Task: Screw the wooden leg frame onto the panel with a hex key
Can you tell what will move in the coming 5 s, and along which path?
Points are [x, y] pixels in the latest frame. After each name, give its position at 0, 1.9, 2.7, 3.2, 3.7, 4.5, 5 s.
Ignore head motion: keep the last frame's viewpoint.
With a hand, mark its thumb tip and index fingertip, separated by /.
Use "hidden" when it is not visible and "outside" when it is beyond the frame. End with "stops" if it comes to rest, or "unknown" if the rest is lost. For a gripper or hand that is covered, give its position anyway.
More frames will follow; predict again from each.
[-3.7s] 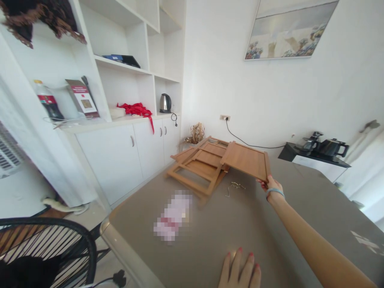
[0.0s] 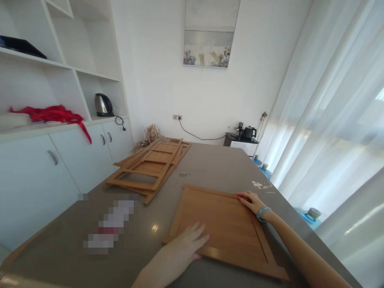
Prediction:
wooden shelf panel: [218, 225] [158, 219] stops
ladder-shaped wooden leg frame: [152, 162] [150, 161] [165, 157] [179, 153] [214, 148] [188, 103] [167, 109]
left hand: [196, 256]/[210, 237] [159, 236]/[175, 218] [154, 231]/[169, 219] [168, 229]/[179, 225] [208, 213]/[218, 212] [186, 120]/[191, 143] [156, 127]/[155, 156]
right hand: [239, 198]/[236, 196] [162, 165]/[165, 165] unknown

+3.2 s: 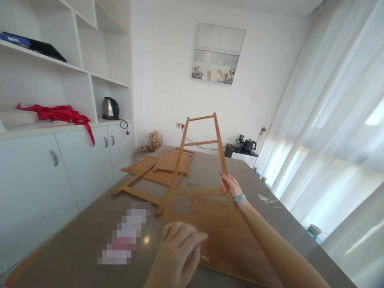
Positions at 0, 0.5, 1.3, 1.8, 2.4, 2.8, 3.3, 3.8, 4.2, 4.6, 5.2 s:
wooden shelf panel: [228, 238] [228, 238] [228, 238] [228, 238] [228, 238] [238, 229] [237, 230] [256, 222] [244, 226] [239, 228] [239, 229]
ladder-shaped wooden leg frame: [198, 164] [257, 167] [238, 124] [208, 125] [215, 131] [215, 135] stops
left hand: [195, 242]/[207, 239] [243, 228]/[253, 227] [237, 142]/[233, 161] [206, 145]/[197, 170] [201, 147]/[197, 173] [204, 148]/[196, 172] [206, 151]/[195, 172] [205, 150]/[194, 171] [205, 152]/[196, 170] stops
right hand: [221, 172]/[218, 177] [265, 197]/[261, 201] [183, 213]/[188, 208] [162, 233]/[164, 218] [232, 195]/[228, 188] [227, 205]/[228, 203] [225, 206]/[226, 203] [240, 203]/[239, 196] [257, 214]/[260, 217] [248, 212]/[251, 215] [245, 211]/[248, 213]

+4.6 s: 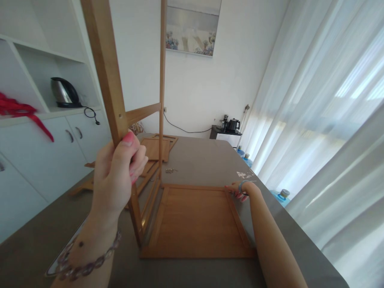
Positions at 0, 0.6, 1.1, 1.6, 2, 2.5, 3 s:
wooden shelf panel: [197, 217] [197, 217] [191, 217] [191, 212] [195, 208] [199, 196] [201, 191]
left hand: [136, 134]/[129, 164] [138, 137]/[131, 160] [133, 129]/[133, 159] [131, 131]/[131, 159] [129, 128]/[130, 158] [124, 129]/[130, 161] [124, 130]/[130, 161]
right hand: [226, 190]/[228, 192] [223, 189]/[226, 190] [218, 186]/[220, 188] [217, 178]/[216, 180] [216, 173]/[214, 180] [224, 168]/[220, 174] [229, 168]/[228, 169]

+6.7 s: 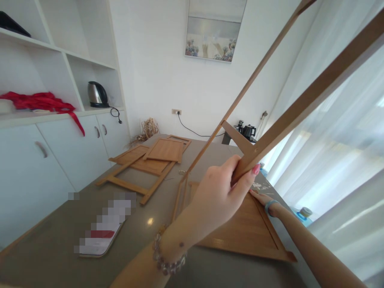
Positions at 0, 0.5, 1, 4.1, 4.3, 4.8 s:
wooden shelf panel: [237, 222] [218, 214] stops
ladder-shaped wooden leg frame: [239, 138] [266, 158] [281, 176] [246, 249] [248, 249] [245, 240]
left hand: [260, 170]/[238, 185] [295, 200]/[271, 202] [310, 224]/[284, 218] [184, 191]/[178, 202] [184, 191]/[178, 203] [182, 186]/[176, 196]

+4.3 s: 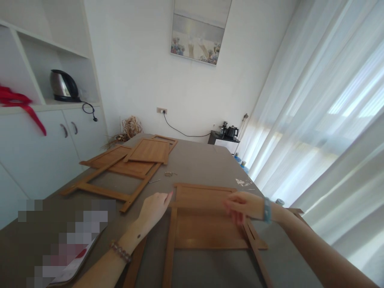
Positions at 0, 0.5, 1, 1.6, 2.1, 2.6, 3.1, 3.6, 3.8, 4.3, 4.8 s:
wooden shelf panel: [210, 216] [210, 216] [210, 216] [208, 214] [205, 216] [204, 227] [209, 231] [209, 235] [209, 235] [207, 230] [207, 231]
ladder-shaped wooden leg frame: [234, 244] [231, 236] [248, 238] [268, 239] [271, 231] [270, 239] [271, 240] [268, 245] [268, 248] [262, 246] [261, 247]
left hand: [170, 193]/[164, 206] [168, 188]/[162, 199] [171, 180]/[163, 191] [182, 168]/[172, 180] [178, 170]/[170, 184] [177, 170]/[169, 185] [179, 170]/[170, 186] [179, 171]/[170, 185] [178, 171]/[170, 184] stops
right hand: [220, 201]/[227, 213] [182, 181]/[183, 177] [261, 217]/[268, 236] [220, 195]/[216, 189] [208, 193]/[206, 186] [209, 191]/[210, 188] [220, 197]/[217, 194] [290, 266]/outside [208, 220]/[208, 224] [197, 195]/[201, 191] [197, 194]/[201, 190]

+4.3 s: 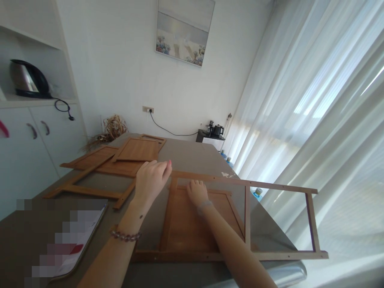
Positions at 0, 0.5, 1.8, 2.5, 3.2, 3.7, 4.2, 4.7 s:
wooden shelf panel: [197, 218] [198, 219] [194, 185] [178, 190] [177, 193] [179, 187] [182, 173] [185, 171]
ladder-shaped wooden leg frame: [239, 217] [238, 218] [256, 241] [228, 229] [224, 225] [230, 231] [251, 208] [251, 202]
left hand: [169, 163]/[163, 175] [168, 164]/[162, 176] [164, 172]/[159, 190] [162, 173]/[164, 187] [170, 174]/[176, 169] [193, 195]/[177, 186] [204, 185]/[183, 187] [199, 180]/[186, 187]
right hand: [187, 189]/[191, 185] [187, 188]/[191, 184] [202, 155]/[203, 166] [189, 152]/[187, 163] [187, 153]/[183, 163] [185, 154]/[182, 163] [183, 152]/[181, 161] [187, 152]/[183, 161]

